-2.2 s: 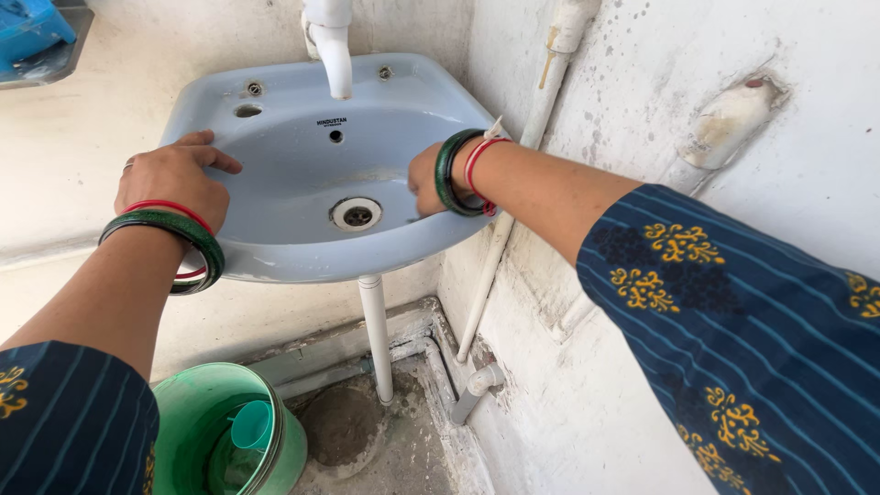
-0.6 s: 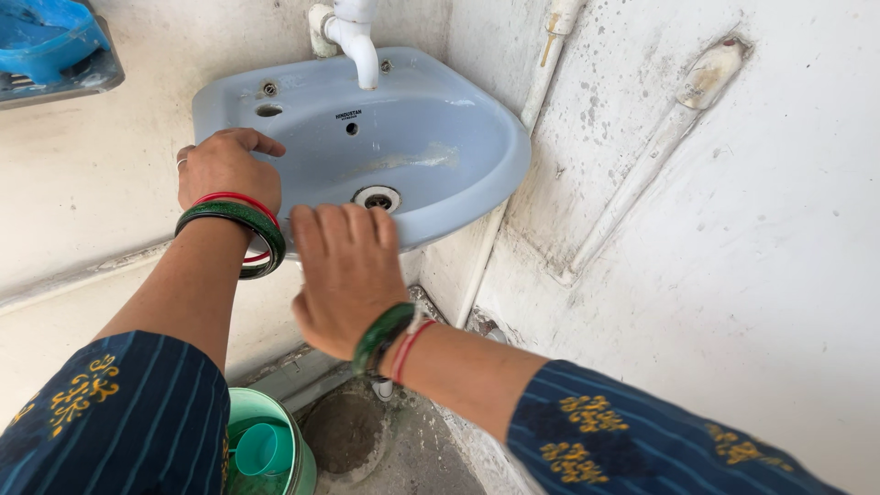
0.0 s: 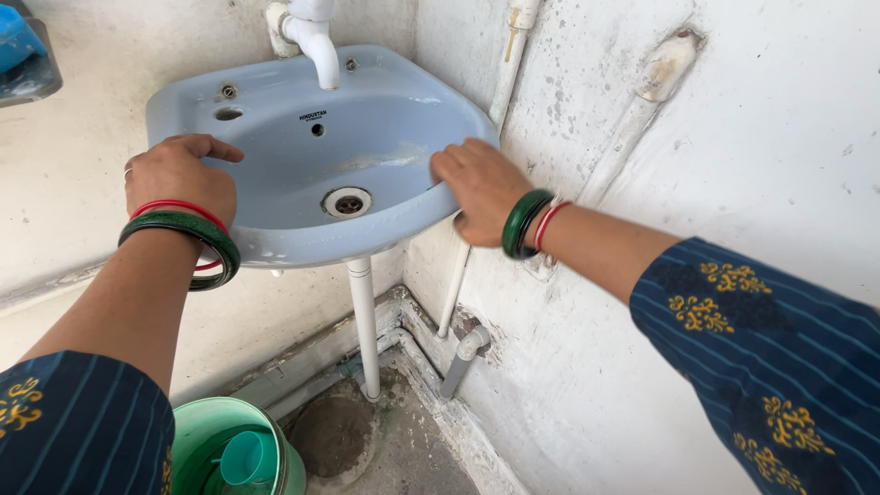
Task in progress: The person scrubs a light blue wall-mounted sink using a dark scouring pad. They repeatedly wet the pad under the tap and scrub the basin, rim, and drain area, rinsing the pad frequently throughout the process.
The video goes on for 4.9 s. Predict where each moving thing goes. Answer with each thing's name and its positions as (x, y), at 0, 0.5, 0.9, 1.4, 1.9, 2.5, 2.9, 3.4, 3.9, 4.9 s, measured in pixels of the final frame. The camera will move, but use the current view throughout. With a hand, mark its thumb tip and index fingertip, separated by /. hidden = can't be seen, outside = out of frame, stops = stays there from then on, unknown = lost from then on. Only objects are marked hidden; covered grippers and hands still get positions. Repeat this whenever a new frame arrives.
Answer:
dark scouring pad: hidden hidden hidden (369, 164) (440, 166) hidden hidden hidden (241, 179) outside
left hand: (196, 190)/(240, 162) (192, 195)/(235, 170) (192, 199)/(228, 168) (192, 204)/(237, 189) (210, 194)/(247, 195) (219, 208)/(242, 213) (217, 197)/(243, 201) (207, 190)/(239, 189) (118, 96)/(107, 90) (40, 92)/outside
right hand: (472, 208)/(446, 184) (337, 260)/(356, 224) (338, 209)/(384, 251) (374, 166)/(383, 156) (456, 163)/(441, 168) (438, 208)/(411, 174) (314, 267)/(285, 233) (418, 208)/(414, 197) (226, 167)/(217, 164) outside

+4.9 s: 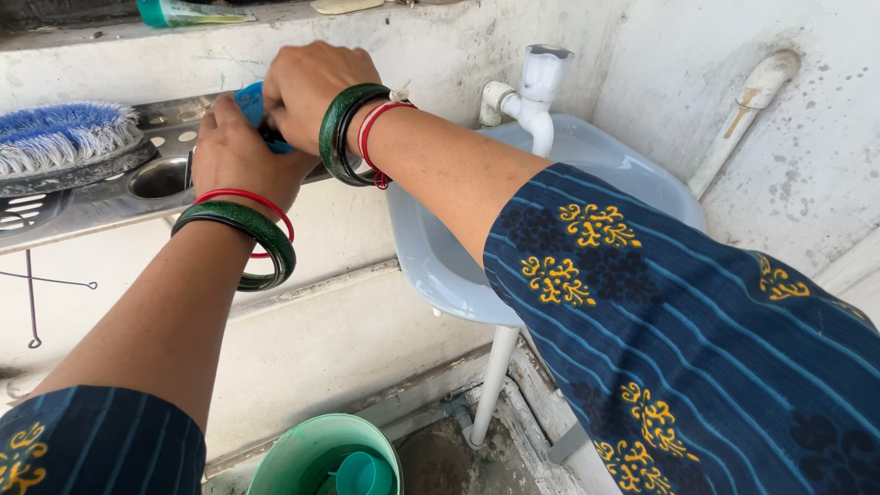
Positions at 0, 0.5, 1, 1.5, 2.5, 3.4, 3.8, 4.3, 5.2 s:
dark scouring pad: (274, 136) (443, 222) hidden hidden hidden (437, 272) (442, 270) (461, 254) (428, 209)
left hand: (328, 153)/(231, 103) (390, 167)/(396, 108) (429, 245)/(411, 192) (407, 239)/(398, 188) (411, 250)/(401, 193) (426, 238)/(400, 177) (431, 241)/(406, 178) (429, 242)/(395, 176) (429, 250)/(391, 177)
right hand: (287, 111)/(279, 117) (455, 203)/(453, 197) (610, 320)/(575, 295) (510, 328)/(487, 293) (442, 282)/(438, 288) (453, 285)/(433, 275) (454, 278)/(439, 271) (470, 265)/(461, 245) (465, 234)/(428, 198)

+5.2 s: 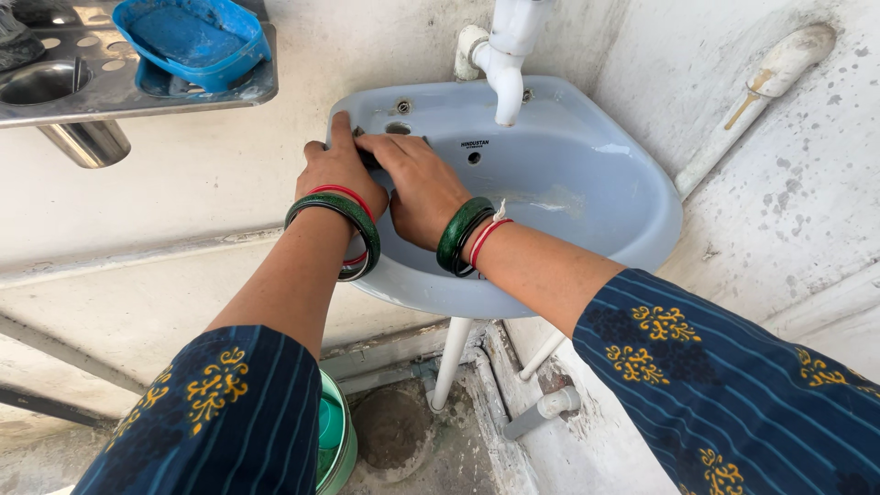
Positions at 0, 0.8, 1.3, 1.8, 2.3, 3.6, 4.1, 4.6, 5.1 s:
dark scouring pad: (371, 151) (548, 107) (505, 106) (570, 98) (567, 112) (590, 204) (536, 259) (549, 252) (456, 269)
left hand: (371, 198)/(335, 110) (371, 196)/(335, 111) (371, 193)/(373, 119) (370, 185)/(405, 120) (376, 190)/(416, 122) (376, 178)/(412, 116) stops
right hand: (412, 184)/(372, 138) (493, 179)/(501, 94) (486, 187)/(470, 94) (560, 180)/(555, 99) (567, 170)/(563, 104) (585, 238)/(584, 191) (549, 252)/(547, 254) (570, 258)/(571, 248) (452, 253)/(442, 265)

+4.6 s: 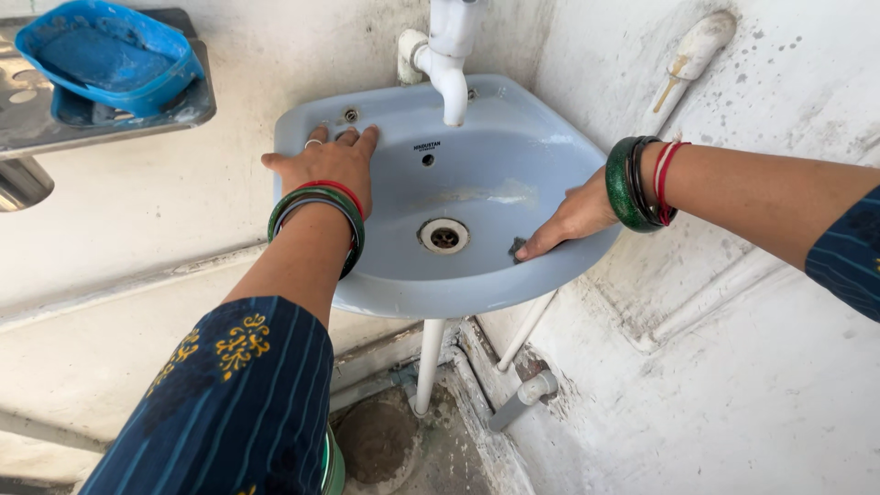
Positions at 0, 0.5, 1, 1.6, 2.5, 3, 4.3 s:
dark scouring pad: (520, 249) (433, 277) (495, 232) (483, 173) hidden hidden (335, 235)
left hand: (343, 191)/(371, 129) (341, 195)/(370, 130) (344, 192)/(369, 127) (347, 194)/(376, 131) (335, 186)/(354, 134) (319, 224)/(328, 174) (310, 213)/(319, 232)
right hand: (540, 252)/(540, 242) (427, 261)/(419, 275) (489, 274)/(497, 257) (540, 192)/(484, 183) (511, 231)/(508, 256) (565, 264)/(553, 226) (354, 223)/(347, 206)

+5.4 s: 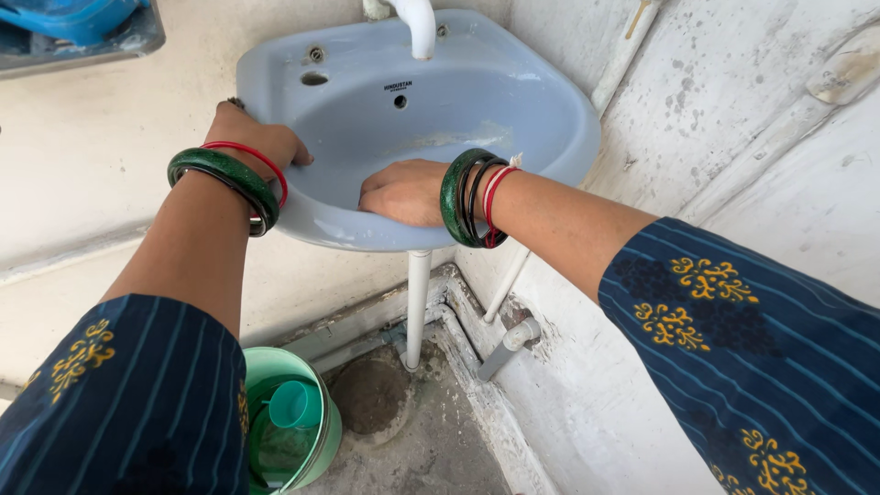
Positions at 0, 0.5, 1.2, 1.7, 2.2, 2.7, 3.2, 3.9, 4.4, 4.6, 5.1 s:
dark scouring pad: (236, 106) (224, 130) (245, 96) (235, 133) (239, 52) (228, 88) (250, 112) (227, 188) (224, 130) (225, 186) (253, 160)
left hand: (298, 156)/(249, 124) (297, 181)/(254, 148) (310, 159)/(223, 92) (299, 186)/(242, 141) (321, 135)/(236, 70) (313, 156)/(247, 114) (295, 178)/(249, 78) (304, 189)/(219, 165) (290, 170)/(233, 130) (310, 184)/(211, 159) (340, 189)/(339, 183)
right hand: (367, 216)/(359, 217) (359, 217)/(365, 223) (379, 232)/(365, 232) (369, 231)/(358, 230) (364, 230)/(348, 226) (364, 233)/(353, 234) (361, 224)/(347, 225) (332, 200)/(344, 212) (332, 200)/(348, 208) (435, 206)/(441, 216) (443, 183)/(449, 187)

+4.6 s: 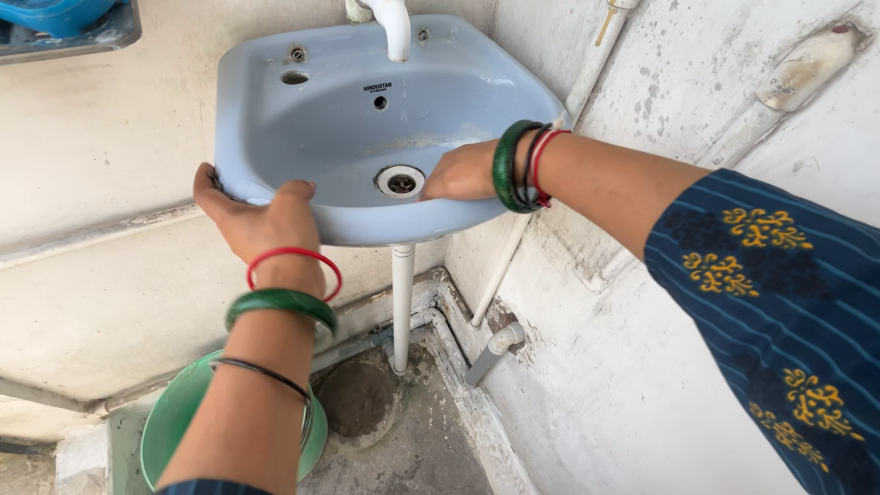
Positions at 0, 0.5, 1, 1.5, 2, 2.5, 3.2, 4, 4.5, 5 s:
dark scouring pad: (217, 182) (241, 156) (303, 167) (276, 155) (248, 144) (499, 188) (379, 217) (553, 104) (309, 221) hidden
left hand: (299, 181)/(204, 156) (324, 185)/(325, 180) (358, 183)/(351, 194) (481, 166)/(458, 205) (307, 165)/(297, 193) (493, 220)/(471, 143) (383, 260)/(353, 208) (287, 163)/(270, 108) (270, 162)/(207, 106) (267, 150)/(218, 114)
right hand: (419, 205)/(427, 216) (428, 183)/(436, 188) (495, 152)/(489, 175) (483, 148)/(476, 167) (487, 152)/(484, 172) (461, 97)/(446, 112) (383, 202)/(374, 178) (541, 143)/(530, 150) (306, 229)/(324, 204) (381, 182)/(410, 214)

